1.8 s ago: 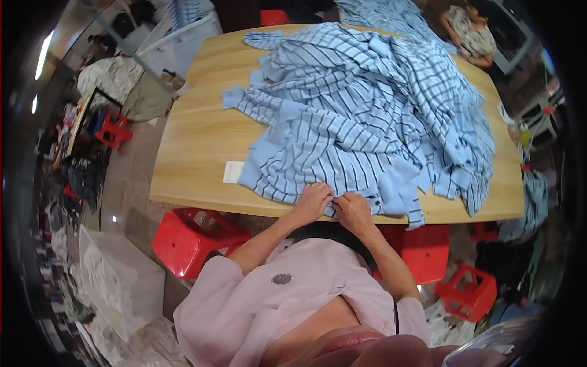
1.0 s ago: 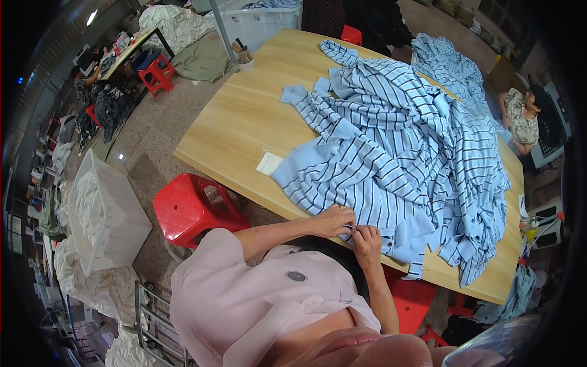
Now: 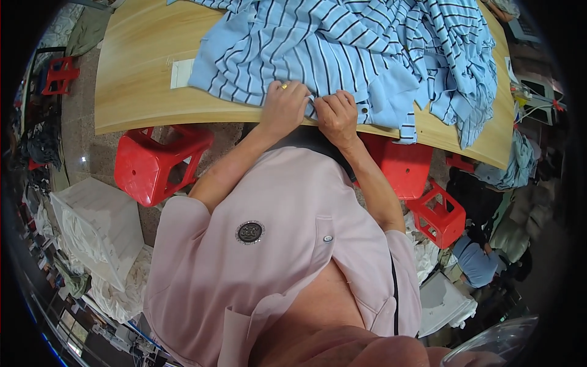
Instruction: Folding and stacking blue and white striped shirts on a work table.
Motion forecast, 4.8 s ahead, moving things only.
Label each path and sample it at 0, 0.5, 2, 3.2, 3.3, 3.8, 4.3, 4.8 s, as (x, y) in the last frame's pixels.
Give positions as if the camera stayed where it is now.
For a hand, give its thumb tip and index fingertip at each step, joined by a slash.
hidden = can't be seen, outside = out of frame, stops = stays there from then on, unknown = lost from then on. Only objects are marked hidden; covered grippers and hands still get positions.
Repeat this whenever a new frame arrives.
light blue striped button-up shirt: (298, 57) (305, 66) (295, 55) (296, 53) (296, 54) (295, 54) (296, 55) (291, 53)
left hand: (307, 100)/(305, 97) (298, 115)/(311, 103) (331, 95)/(328, 91) (331, 107)/(331, 98) (331, 109)/(331, 98) (332, 105)/(327, 97) stops
right hand: (320, 105)/(318, 103) (342, 116)/(340, 109) (338, 106)/(333, 97) (342, 106)/(337, 104) (341, 106)/(338, 104) (339, 100)/(340, 101) (338, 101)/(339, 99) (338, 99)/(340, 95)

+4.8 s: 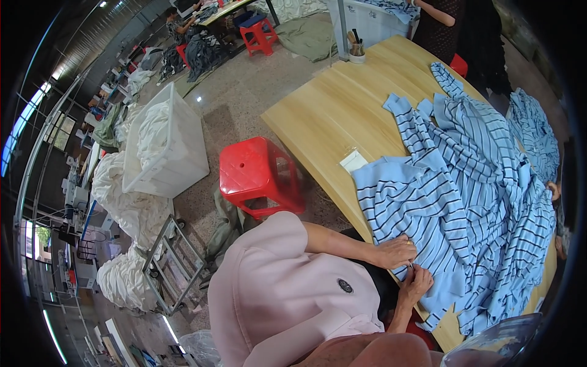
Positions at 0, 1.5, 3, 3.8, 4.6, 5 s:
light blue striped button-up shirt: (415, 216) (423, 224) (419, 228) (422, 232) (418, 233) (424, 230)
left hand: (407, 268)/(408, 261) (403, 258)/(407, 257) (395, 262)/(403, 258) (393, 263)/(405, 264) (406, 273)/(413, 267) (410, 267)/(418, 265)
right hand: (412, 268)/(415, 266) (403, 262)/(408, 263) (411, 285)/(417, 285) (414, 289)/(420, 287) (433, 289)/(438, 290) (414, 288)/(417, 285)

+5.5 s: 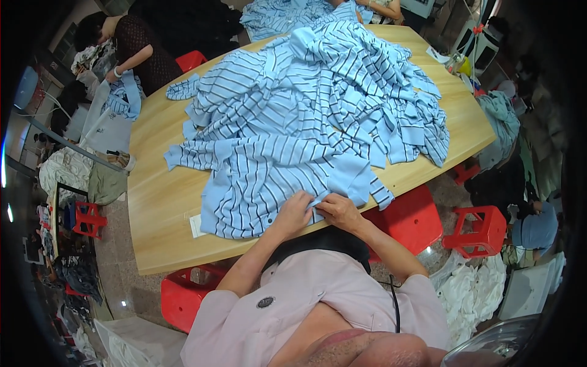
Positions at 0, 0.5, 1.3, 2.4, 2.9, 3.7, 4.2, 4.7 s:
left hand: (310, 209)/(311, 200) (313, 201)/(310, 200) (314, 203)/(313, 199) (315, 213)/(314, 206) (316, 212)/(313, 207) (310, 212)/(313, 208) (321, 210)/(322, 202) (322, 208)/(322, 198)
right hand: (318, 212)/(320, 208) (322, 212)/(317, 206) (322, 210)/(320, 207) (323, 212)/(324, 211) (323, 210)/(322, 209) (321, 212)/(322, 207) (332, 214)/(333, 207) (335, 215)/(330, 206)

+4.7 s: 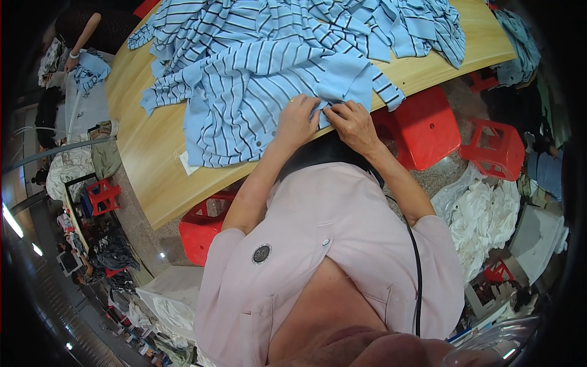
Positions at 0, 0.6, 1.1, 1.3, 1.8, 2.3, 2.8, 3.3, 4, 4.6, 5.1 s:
left hand: (320, 113)/(317, 102) (319, 106)/(320, 105) (319, 102)/(319, 102) (321, 107)/(319, 104) (324, 107)/(320, 106) (325, 107)/(325, 105) (325, 108)/(325, 106) (325, 116)/(324, 110) (319, 120)/(317, 114) (315, 119)/(313, 114) (312, 120)/(311, 114)
right hand: (336, 120)/(328, 110) (333, 114)/(328, 108) (334, 114)/(328, 108) (332, 116)/(328, 110) (335, 115)/(332, 112) (337, 115)/(333, 109) (336, 117)/(332, 111) (333, 116)/(330, 111) (329, 119)/(327, 114) (325, 119)/(322, 114) (320, 120)/(320, 114)

